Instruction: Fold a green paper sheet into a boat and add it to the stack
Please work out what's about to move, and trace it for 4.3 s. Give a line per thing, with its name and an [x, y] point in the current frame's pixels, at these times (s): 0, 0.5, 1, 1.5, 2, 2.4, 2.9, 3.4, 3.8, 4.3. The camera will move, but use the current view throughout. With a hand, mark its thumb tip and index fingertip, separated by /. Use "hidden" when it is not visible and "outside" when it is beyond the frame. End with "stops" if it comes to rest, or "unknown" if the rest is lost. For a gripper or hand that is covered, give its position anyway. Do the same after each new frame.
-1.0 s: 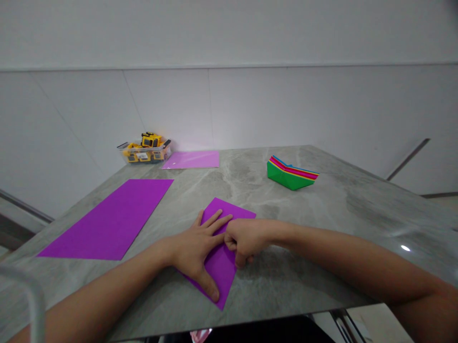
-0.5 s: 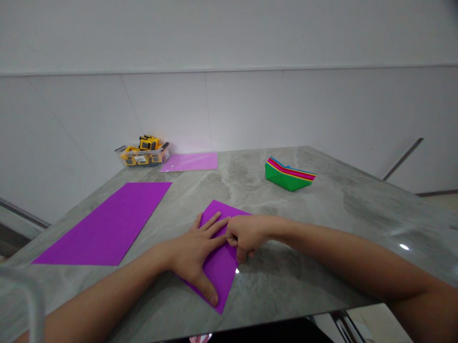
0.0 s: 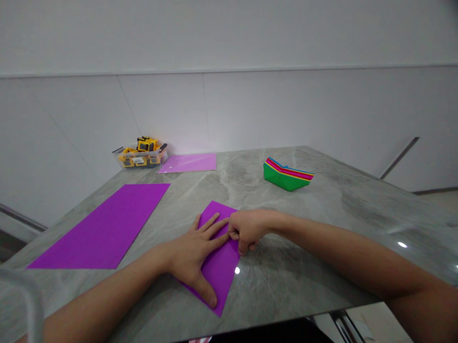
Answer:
folded purple paper sheet: [215, 249] [215, 248] [215, 248] [216, 247] [216, 247] [216, 248] [203, 229] [211, 238] stops
left hand: [210, 310]/[237, 233] [210, 309]/[237, 232] [210, 310]/[236, 231] [211, 310]/[237, 232] [211, 311]/[237, 231] [211, 309]/[237, 232] [222, 249]/[216, 210] [225, 274]/[225, 219] unknown
right hand: [244, 254]/[243, 244] [247, 247]/[246, 237] [250, 241]/[249, 228] [252, 232]/[251, 220] [257, 222]/[255, 211] [264, 203]/[263, 201] [236, 253]/[237, 239] [236, 273]/[236, 266] [234, 284]/[235, 275] [236, 282]/[236, 270]

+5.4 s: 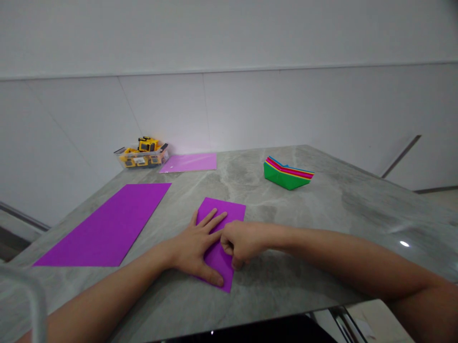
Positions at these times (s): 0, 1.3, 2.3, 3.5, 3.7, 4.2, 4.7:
folded purple paper sheet: [216, 239] [213, 235] [215, 232] [215, 233] [215, 232] [216, 232] [213, 230]
left hand: [218, 288]/[235, 230] [231, 290]/[240, 233] [219, 286]/[238, 225] unknown
right hand: [238, 270]/[237, 260] [236, 258]/[237, 250] [240, 242]/[240, 234] [251, 217]/[251, 208] [252, 213]/[252, 205] [255, 208]/[255, 198] [250, 197]/[249, 198]

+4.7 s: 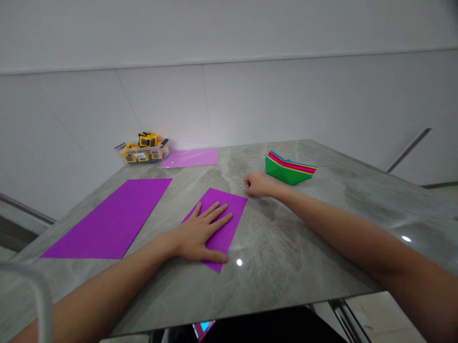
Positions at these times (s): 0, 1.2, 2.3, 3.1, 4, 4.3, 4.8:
folded purple paper sheet: [213, 224] [209, 222] [218, 233] [220, 232] [215, 227] stops
right hand: [251, 192]/[250, 193] [240, 196]/[238, 199] [233, 200]/[230, 205] [232, 201]/[230, 205] [232, 204]/[231, 208] stops

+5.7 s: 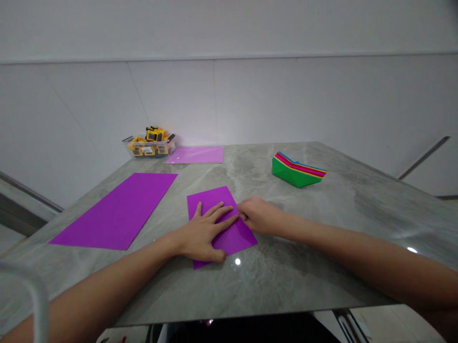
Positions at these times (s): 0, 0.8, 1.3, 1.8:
right hand: [244, 215]/[242, 221] [240, 215]/[237, 219] [243, 220]/[238, 223] [243, 229]/[239, 229]

